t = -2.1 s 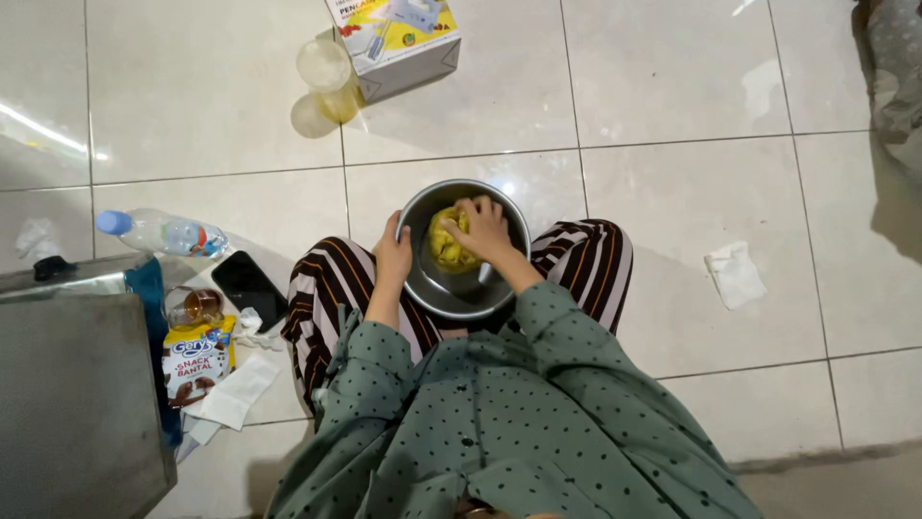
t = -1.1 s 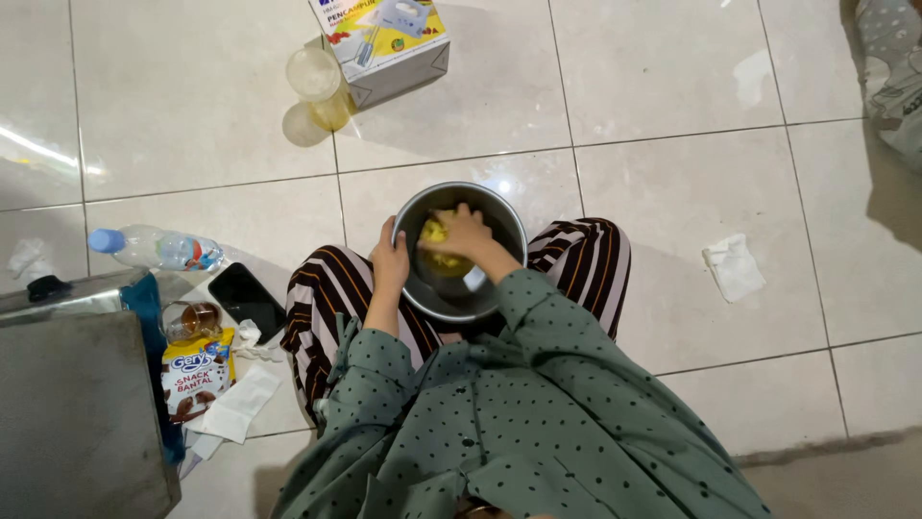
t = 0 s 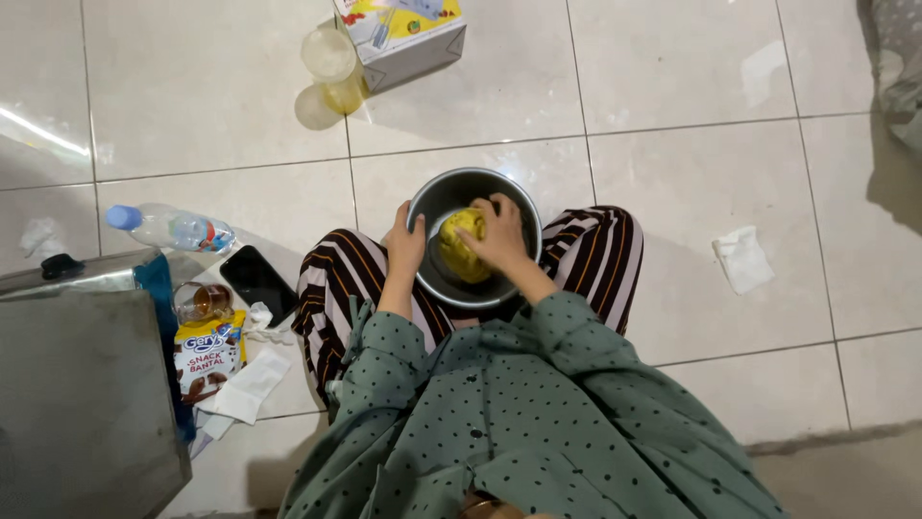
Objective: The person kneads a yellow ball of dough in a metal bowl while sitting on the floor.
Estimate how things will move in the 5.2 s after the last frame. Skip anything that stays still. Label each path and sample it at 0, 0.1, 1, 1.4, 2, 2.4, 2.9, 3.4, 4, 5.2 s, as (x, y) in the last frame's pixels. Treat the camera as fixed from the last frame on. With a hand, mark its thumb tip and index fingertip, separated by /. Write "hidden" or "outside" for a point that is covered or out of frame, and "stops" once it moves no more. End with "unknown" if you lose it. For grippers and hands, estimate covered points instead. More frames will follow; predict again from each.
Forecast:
left hand: (422, 218)/(412, 202) (422, 219)/(413, 201) (415, 223)/(410, 202) (414, 226)/(408, 203) (414, 224)/(406, 200) (499, 200)/(483, 192) (485, 259)/(481, 225) (492, 232)/(484, 211) (500, 258)/(484, 220) (495, 233)/(496, 214)
right hand: (457, 233)/(475, 206) (444, 221)/(457, 202) (435, 241)/(435, 216) (449, 250)/(464, 224) (432, 237)/(438, 215) (504, 194)/(512, 177) (510, 197)/(508, 180) (512, 199)/(512, 179) (504, 203)/(502, 183) (506, 199)/(505, 189)

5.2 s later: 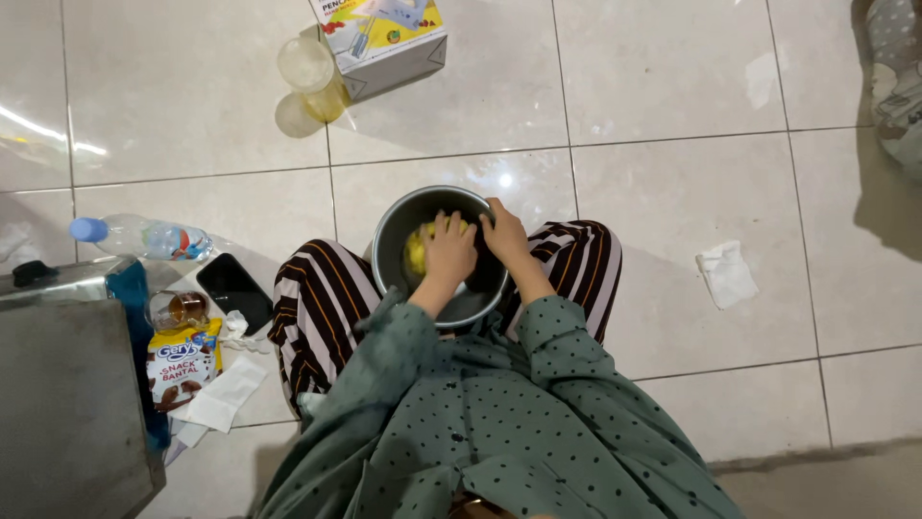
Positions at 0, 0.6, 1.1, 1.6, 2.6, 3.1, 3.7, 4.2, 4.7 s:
left hand: (470, 249)/(472, 230) (444, 264)/(443, 241) (470, 255)/(459, 222) (452, 274)/(454, 243) (455, 235)/(449, 220) (470, 266)/(463, 225) (447, 270)/(442, 236) (456, 248)/(443, 230) (464, 273)/(452, 237)
right hand: (480, 216)/(480, 206) (480, 219)/(480, 208) (480, 219)/(482, 209) (481, 219)/(484, 208) (480, 221)/(483, 210) (481, 220)/(482, 207) (494, 208)/(499, 195) (482, 214)/(486, 198) (482, 214)/(484, 198)

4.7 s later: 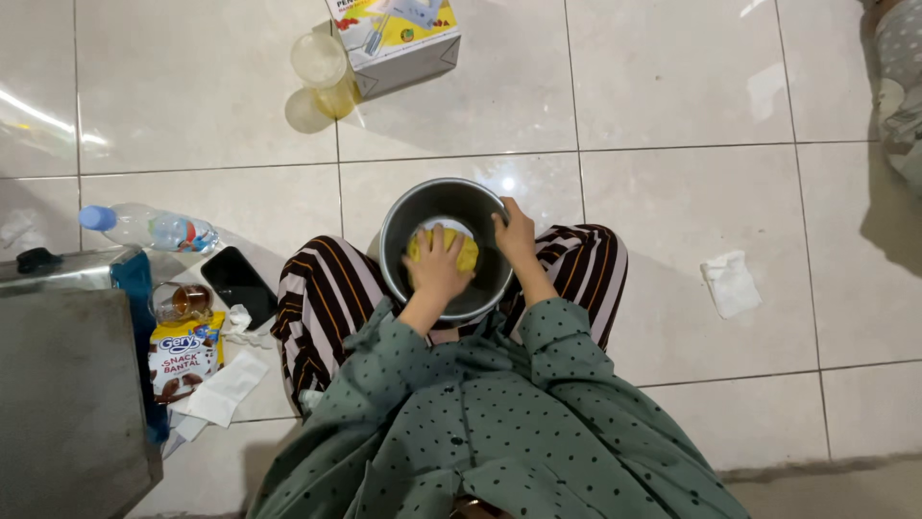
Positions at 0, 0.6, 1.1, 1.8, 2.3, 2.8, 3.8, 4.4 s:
left hand: (472, 273)/(461, 237) (468, 269)/(451, 234) (458, 277)/(451, 242) (468, 269)/(457, 237) (473, 257)/(463, 224) (392, 235)/(387, 212) stops
right hand: (492, 215)/(495, 199) (492, 218)/(495, 202) (494, 218)/(498, 203) (492, 218)/(496, 204) (496, 219)/(503, 200) (425, 262)/(421, 225) (399, 271)/(411, 239) (428, 262)/(426, 232)

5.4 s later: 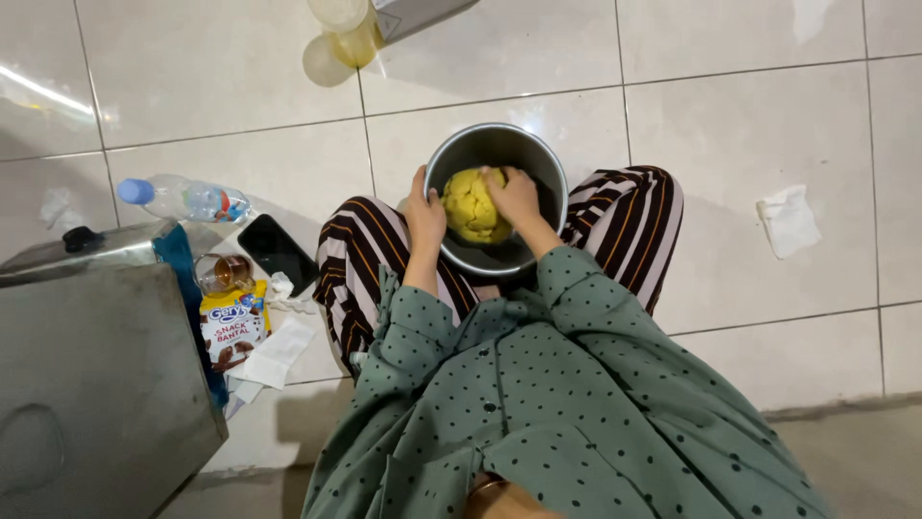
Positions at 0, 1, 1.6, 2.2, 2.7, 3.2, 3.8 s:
yellow dough ball: (477, 206) (476, 221) (485, 202) (483, 211) (479, 209) (490, 190) (476, 190)
right hand: (484, 173)/(499, 169) (456, 207)/(478, 188) (470, 226)/(470, 201) (463, 244)/(466, 219) (461, 231)/(451, 177) (482, 212)/(511, 177) (436, 190)/(441, 173)

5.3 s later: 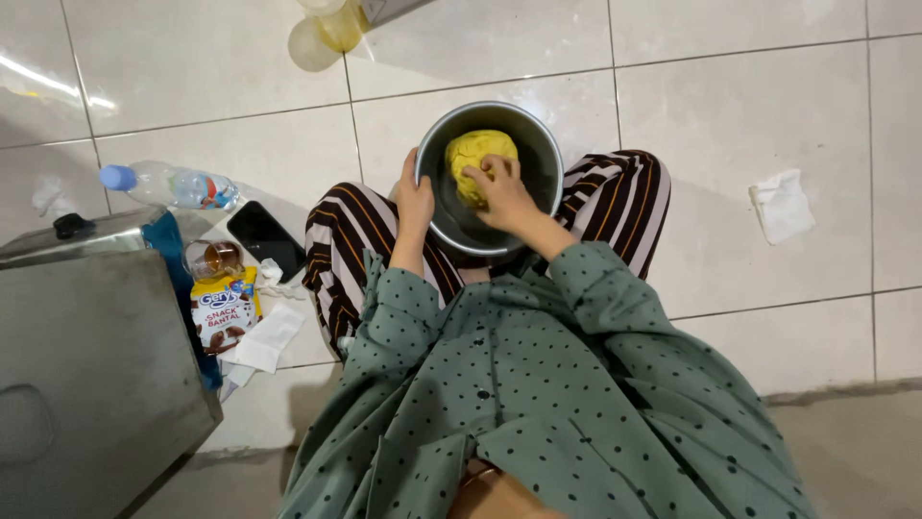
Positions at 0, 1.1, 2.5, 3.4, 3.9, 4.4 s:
yellow dough ball: (480, 164) (479, 178) (474, 171) (473, 183) (480, 179) (475, 192)
left hand: (426, 183)/(419, 148) (429, 173)/(419, 143) (422, 181)/(411, 148) (419, 180)/(408, 148) (519, 189)/(505, 161) (484, 183)/(475, 163)
right hand: (481, 212)/(466, 173) (443, 171)/(467, 133) (455, 146)/(460, 130) (443, 208)/(442, 176) (528, 152)/(535, 127) (534, 154)/(537, 130)

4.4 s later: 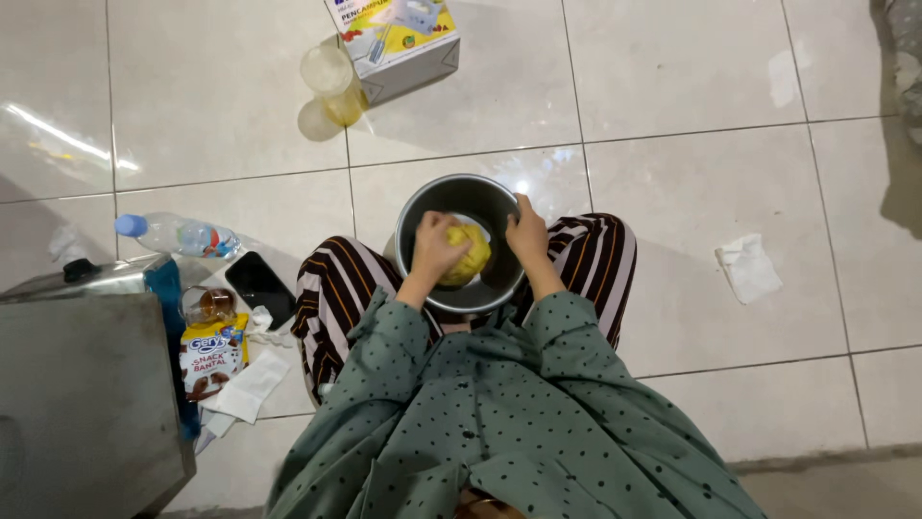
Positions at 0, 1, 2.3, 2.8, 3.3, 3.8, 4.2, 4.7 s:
left hand: (467, 242)/(458, 225) (472, 208)/(469, 207) (468, 226)/(459, 194) (469, 210)/(465, 197) (475, 248)/(448, 224) (471, 229)/(462, 224) (471, 217)/(460, 210) (477, 261)/(469, 232)

